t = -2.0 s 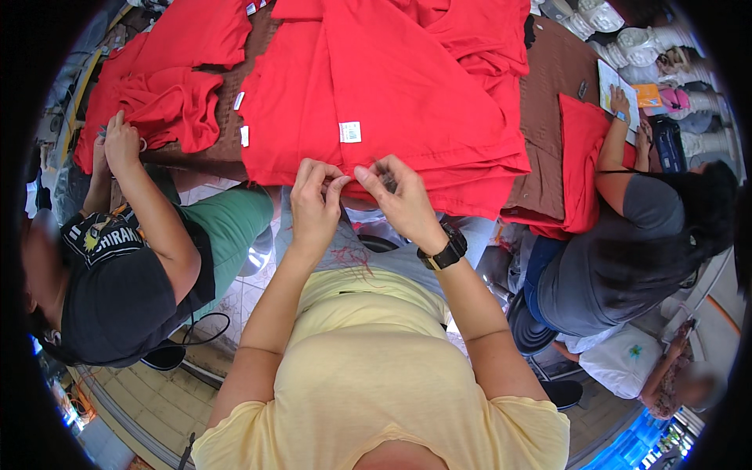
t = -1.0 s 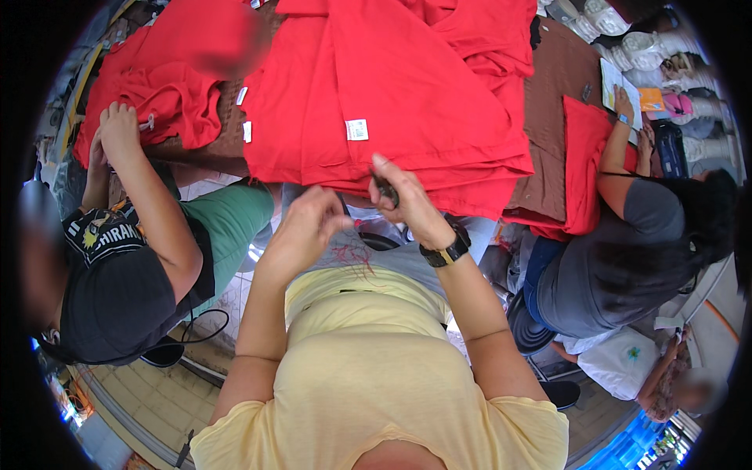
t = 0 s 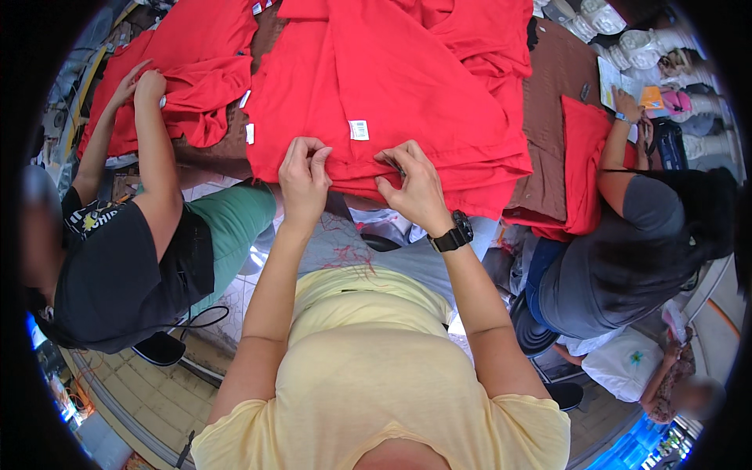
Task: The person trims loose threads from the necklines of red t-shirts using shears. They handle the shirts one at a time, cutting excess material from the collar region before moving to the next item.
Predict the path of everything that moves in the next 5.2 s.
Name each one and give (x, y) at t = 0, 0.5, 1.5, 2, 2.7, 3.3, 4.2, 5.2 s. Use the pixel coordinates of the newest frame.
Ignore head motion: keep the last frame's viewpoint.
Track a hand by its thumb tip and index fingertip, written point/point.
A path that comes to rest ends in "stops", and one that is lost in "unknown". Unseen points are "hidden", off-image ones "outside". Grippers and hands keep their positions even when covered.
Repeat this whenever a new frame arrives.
small black thread shears: (396, 167) (396, 167) (352, 187) (398, 169) (370, 127) (382, 133) (391, 136) (391, 139)
left hand: (336, 156)/(328, 148) (338, 159)/(334, 155) (336, 176)/(336, 175) (324, 181)/(317, 169) (343, 146)/(328, 126) (351, 135)/(344, 132) (332, 129)/(326, 129) (329, 134)/(326, 137)
right hand: (383, 179)/(382, 159) (383, 177)/(383, 158) (346, 167)/(348, 196) (402, 173)/(394, 157) (369, 132)/(365, 123) (374, 143)/(373, 126) (374, 142)/(374, 127) (370, 142)/(377, 138)

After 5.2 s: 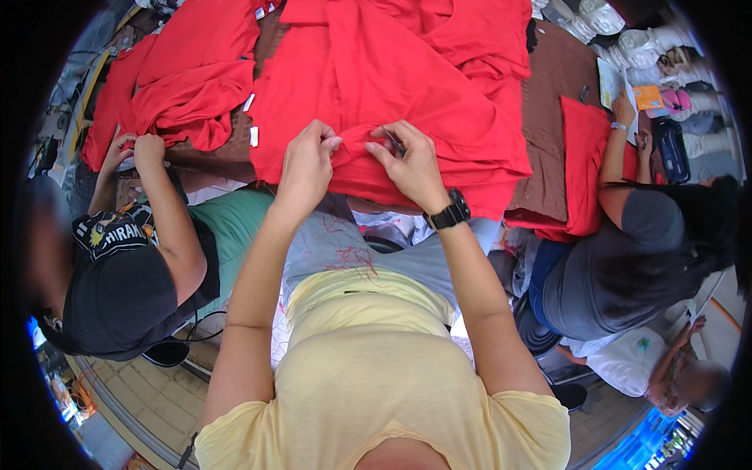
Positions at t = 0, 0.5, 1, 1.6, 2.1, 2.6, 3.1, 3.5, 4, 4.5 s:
red t-shirt: (409, 94) (407, 96) (406, 96) (401, 79) (405, 96) (406, 99) (397, 101) (398, 102) (417, 99) (429, 103)
small black thread shears: (394, 142) (353, 164) (384, 117) (426, 61) (340, 171) (425, 160) (495, 155) (537, 169) (565, 147) (568, 188)
left hand: (333, 137)/(329, 141) (332, 145)/(334, 150) (330, 191)/(322, 185) (308, 135)/(325, 106) (300, 159)/(301, 112) (280, 150)/(301, 109) (277, 186)/(276, 169) (282, 186)/(278, 163) (249, 146)/(261, 137) (203, 149)/(197, 148)
right hand: (373, 145)/(379, 141) (351, 141)/(348, 175) (386, 127)/(387, 145) (404, 58)/(415, 64) (334, 176)/(333, 160) (344, 238)/(330, 227) (485, 153)/(498, 141) (530, 156)/(539, 147) (532, 138)/(546, 131) (556, 178)/(558, 171)

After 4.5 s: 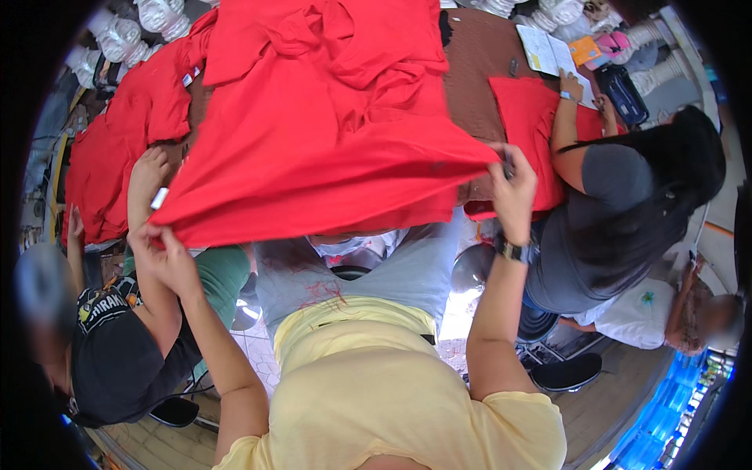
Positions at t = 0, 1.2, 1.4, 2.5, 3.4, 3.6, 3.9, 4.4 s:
red t-shirt: (335, 132) (290, 138) (282, 208) (319, 128) stops
small black thread shears: (508, 168) (486, 185) (460, 177) (321, 148) (323, 152) (268, 135) (241, 139) (234, 137)
left hand: (161, 222)/(155, 222) (190, 252)/(193, 253) (143, 241)/(165, 228) (276, 193)/(281, 184) (226, 144)/(229, 143) (219, 138)/(222, 136) (214, 131)/(217, 130) (213, 130)/(216, 130)
right hand: (492, 162)/(493, 154) (464, 185)/(470, 177) (512, 130)/(505, 119) (311, 162)/(321, 134) (303, 156)/(313, 140) (260, 142)/(272, 126) (242, 144)/(249, 137) (240, 141)/(245, 134)

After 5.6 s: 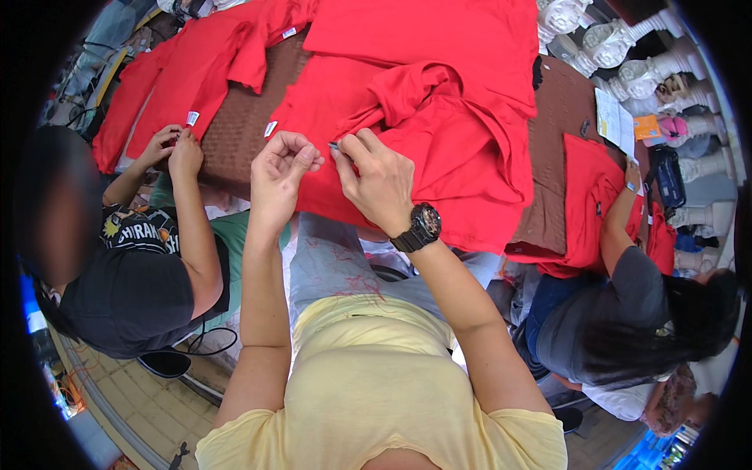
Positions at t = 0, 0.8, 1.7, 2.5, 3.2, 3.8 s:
red t-shirt: (435, 139) (433, 138) (434, 145) (432, 179) (445, 164) (430, 72)
small black thread shears: (336, 147) (446, 162) (503, 216) (526, 235) (548, 233) (530, 148)
left hand: (313, 147)/(311, 147) (413, 130)/(401, 129) (265, 113)/(271, 102) (417, 272)/(415, 263) (278, 173)/(273, 170) (338, 81)/(331, 86)
right hand: (339, 154)/(346, 152) (427, 160)/(447, 146) (483, 210)/(492, 198) (508, 226)/(517, 218) (527, 231)/(527, 212) (520, 143)/(522, 143)

